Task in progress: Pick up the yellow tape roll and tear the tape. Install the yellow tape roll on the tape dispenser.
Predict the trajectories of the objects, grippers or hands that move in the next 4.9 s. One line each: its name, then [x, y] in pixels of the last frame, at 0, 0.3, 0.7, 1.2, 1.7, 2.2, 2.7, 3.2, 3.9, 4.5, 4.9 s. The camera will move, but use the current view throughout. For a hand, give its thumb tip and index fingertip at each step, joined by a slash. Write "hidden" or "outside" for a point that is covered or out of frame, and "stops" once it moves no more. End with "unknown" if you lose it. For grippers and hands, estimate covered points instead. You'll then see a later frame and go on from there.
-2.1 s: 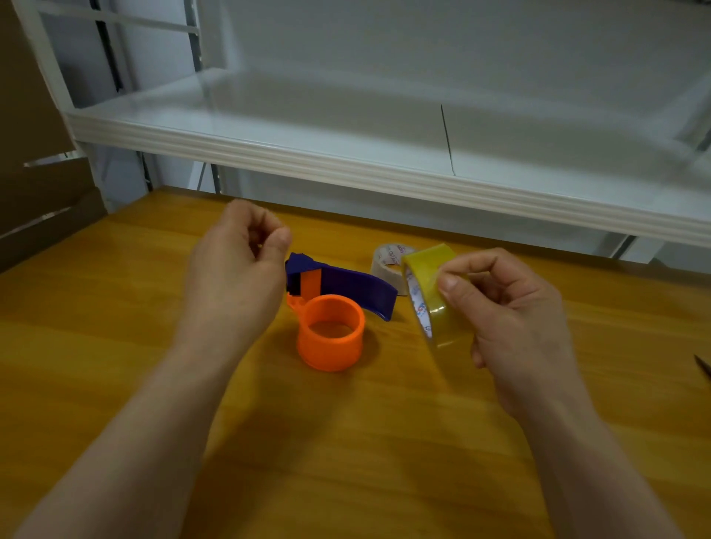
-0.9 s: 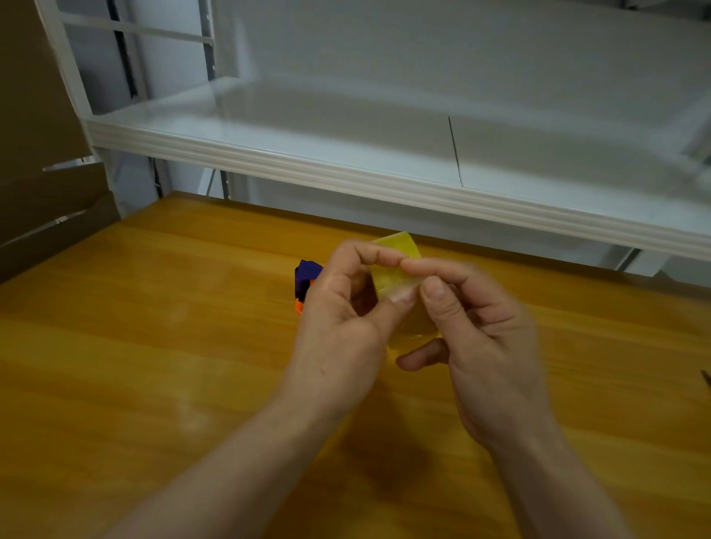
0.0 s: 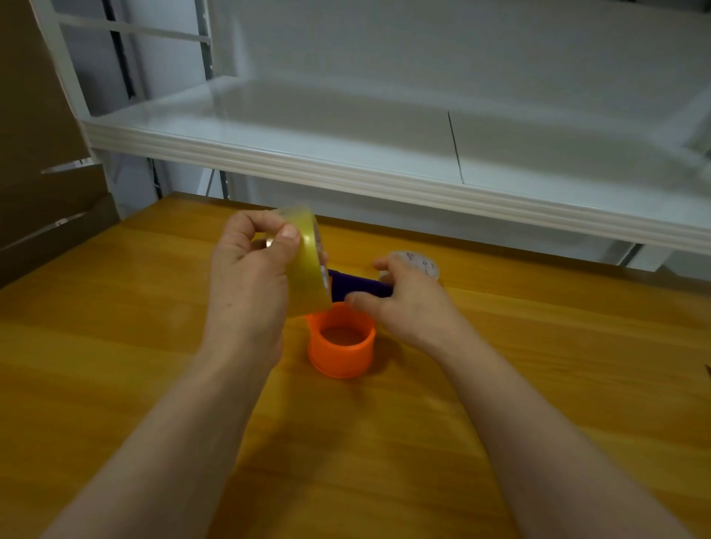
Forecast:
yellow tape roll: [302, 267] [303, 270] [312, 268] [317, 232] [313, 248] [311, 248] [367, 295] [339, 285] [376, 282] [411, 279] [414, 300]
blue and orange tape dispenser: [344, 317] [354, 317] [359, 316] [396, 294] [387, 271] [394, 289] [429, 266] [387, 278] [339, 290] [404, 342] [400, 360]
left hand: [290, 224]/[290, 227] [292, 228]/[293, 228] [298, 228]/[303, 228] [362, 259]/[356, 266] [321, 256]/[318, 258] [317, 252]/[315, 253] [363, 249]/[364, 257] [364, 269]/[371, 269] [331, 257]/[329, 240] [396, 307]/[407, 296] [401, 319]/[407, 316]
right hand: [346, 292]/[372, 255] [352, 294]/[375, 315] [382, 288]/[384, 314] [413, 284]/[405, 288] [384, 286]/[405, 248] [393, 345]/[392, 298] [385, 312]/[427, 262] [353, 334]/[392, 288] [348, 332]/[369, 278] [457, 279]/[431, 277] [437, 322]/[418, 303]

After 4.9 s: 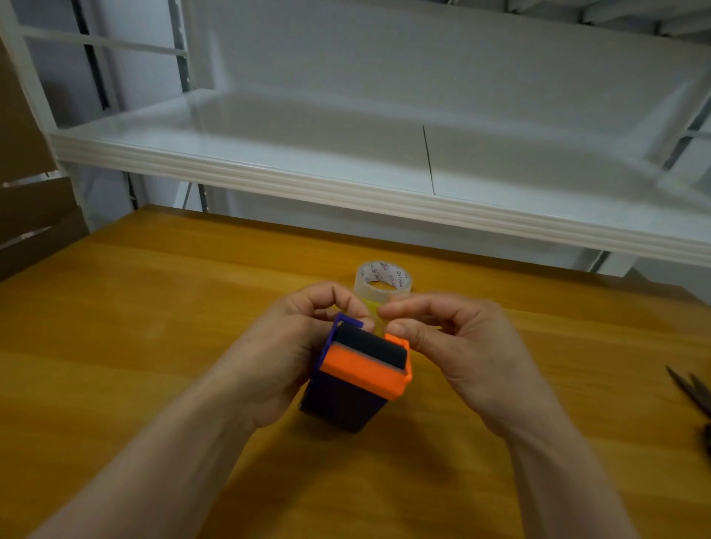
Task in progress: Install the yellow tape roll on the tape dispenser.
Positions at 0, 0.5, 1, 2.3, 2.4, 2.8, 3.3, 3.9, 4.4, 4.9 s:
yellow tape roll: [375, 311] [381, 320] [386, 328] [410, 288] [411, 287] [402, 272] [392, 254] [379, 232] [378, 248] [369, 232]
blue and orange tape dispenser: [358, 372] [362, 371] [375, 374] [392, 351] [393, 353] [375, 346] [350, 309] [387, 304] [383, 306] [363, 295]
left hand: [365, 330]/[368, 327] [380, 320]/[375, 321] [373, 301]/[366, 275] [408, 325]/[400, 309] [413, 327]/[407, 311] [393, 325]/[417, 318] [305, 233]/[372, 269] [341, 344]/[382, 280] [380, 348]/[381, 281] [388, 314]/[380, 278]
right hand: [397, 333]/[381, 314] [377, 327]/[370, 318] [391, 310]/[395, 317] [427, 283]/[429, 288] [427, 282]/[427, 289] [403, 278]/[405, 284] [376, 242]/[378, 252] [395, 224]/[400, 229] [392, 217]/[395, 224] [387, 222]/[388, 235]

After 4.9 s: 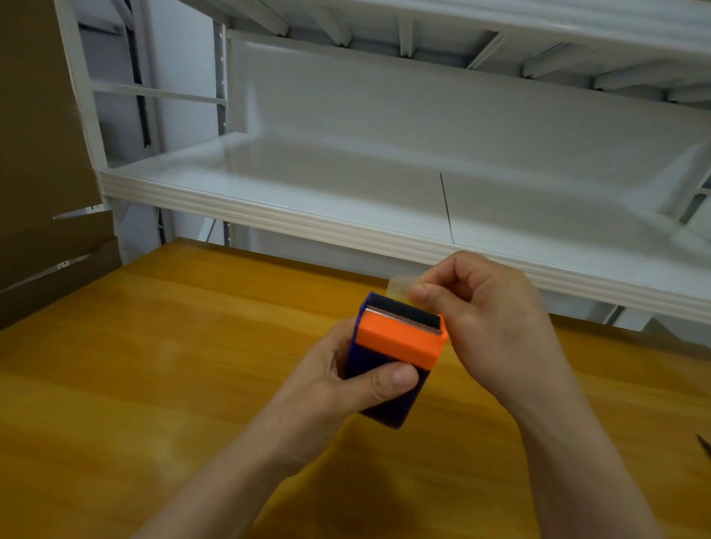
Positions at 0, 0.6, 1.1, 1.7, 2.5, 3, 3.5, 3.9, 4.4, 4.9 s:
yellow tape roll: [400, 291] [390, 309] [366, 326] [383, 307] [374, 290] [368, 284] [373, 293] [362, 284] [364, 289] [383, 288]
blue and orange tape dispenser: [394, 353] [409, 358] [419, 365] [400, 361] [397, 356] [396, 356] [406, 343] [392, 328] [396, 329] [401, 332]
left hand: [423, 379]/[407, 334] [431, 397]/[409, 341] [448, 400]/[392, 344] [440, 397]/[418, 339] [441, 403]/[409, 345] [440, 389]/[402, 329] [434, 374]/[402, 322] [420, 354]/[404, 312] [419, 356]/[394, 301] [417, 366]/[414, 306]
right hand: [416, 281]/[417, 294] [416, 279]/[423, 297] [426, 268]/[421, 278] [417, 259]/[415, 273] [430, 247]/[425, 258] [451, 247]/[453, 251] [439, 237]/[440, 245] [429, 240]/[426, 249] [437, 240]/[433, 250] [447, 276]/[440, 281]

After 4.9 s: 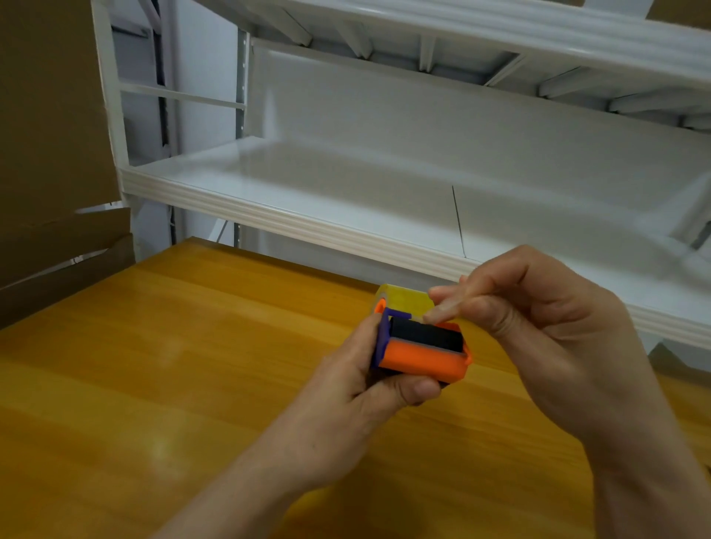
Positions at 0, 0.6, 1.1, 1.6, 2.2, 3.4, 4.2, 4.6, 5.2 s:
yellow tape roll: [404, 302] [415, 313] [412, 314] [403, 309] [403, 312] [386, 301] [388, 294] [380, 289] [385, 287]
blue and orange tape dispenser: [420, 347] [432, 362] [435, 369] [430, 361] [433, 361] [421, 345] [418, 340] [416, 340] [426, 342]
left hand: [436, 382]/[433, 321] [449, 396]/[449, 348] [458, 402]/[452, 349] [451, 395]/[451, 323] [459, 396]/[434, 341] [443, 379]/[418, 333] [443, 374]/[424, 317] [438, 374]/[410, 326] [454, 385]/[413, 336]
right hand: [471, 295]/[464, 298] [473, 309]/[466, 311] [466, 309]/[461, 314] [446, 307]/[443, 312] [450, 301]/[449, 305] [456, 292]/[450, 294] [454, 298]/[452, 294] [461, 312]/[459, 312] [469, 479]/[437, 410]

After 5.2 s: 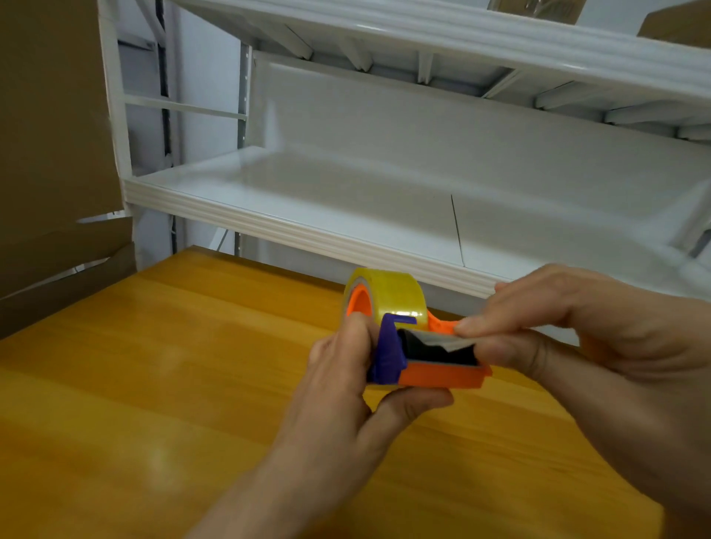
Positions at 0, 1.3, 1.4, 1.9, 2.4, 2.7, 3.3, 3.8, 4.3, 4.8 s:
yellow tape roll: [384, 300] hidden hidden hidden [383, 369] [387, 368] [387, 382] [401, 445] [401, 447] [428, 430]
blue and orange tape dispenser: [424, 353] [384, 343] [377, 348] [354, 348] [423, 336] [430, 335] [424, 341] [409, 389] [407, 391] [415, 373]
left hand: [452, 397]/[412, 347] [421, 344]/[361, 273] [403, 340]/[357, 275] [373, 323]/[344, 299] [319, 297]/[334, 294] [364, 306]/[369, 315] [359, 322]/[393, 354] [393, 343]/[378, 303] [399, 353]/[365, 290] [383, 343]/[360, 309]
right hand: [467, 492]/[435, 423] [425, 317]/[401, 288] [408, 323]/[387, 281] [317, 433]/[341, 263] [403, 402]/[425, 248] [419, 409]/[448, 231] [407, 396]/[430, 234] [398, 452]/[373, 295] [398, 456]/[392, 268] [391, 418]/[402, 307]

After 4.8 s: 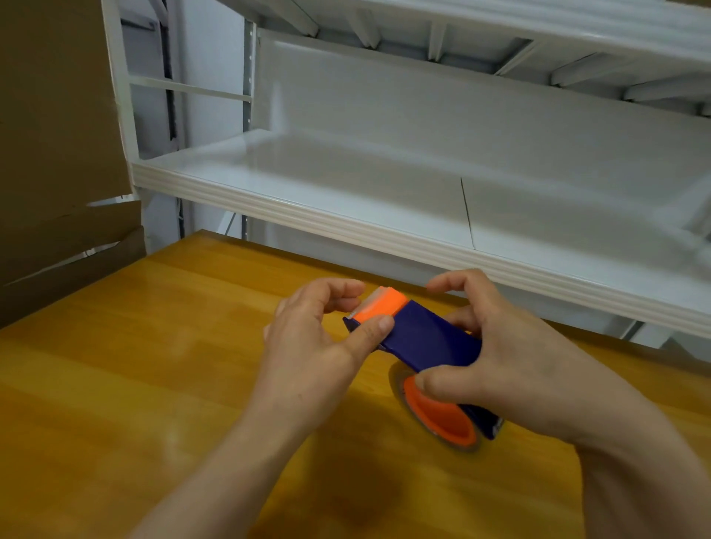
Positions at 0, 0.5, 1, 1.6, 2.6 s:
yellow tape roll: [441, 406] [454, 396] [450, 399] [448, 413] [430, 427]
blue and orange tape dispenser: [428, 350] [437, 342] [436, 343] [416, 363] [392, 391]
left hand: [396, 320]/[372, 288] [409, 325]/[365, 269] [409, 321]/[363, 267] [374, 342]/[367, 345] [335, 310]/[348, 362]
right hand: [405, 394]/[415, 285] [422, 390]/[434, 292] [420, 385]/[432, 296] [398, 370]/[408, 330] [373, 378]/[372, 356]

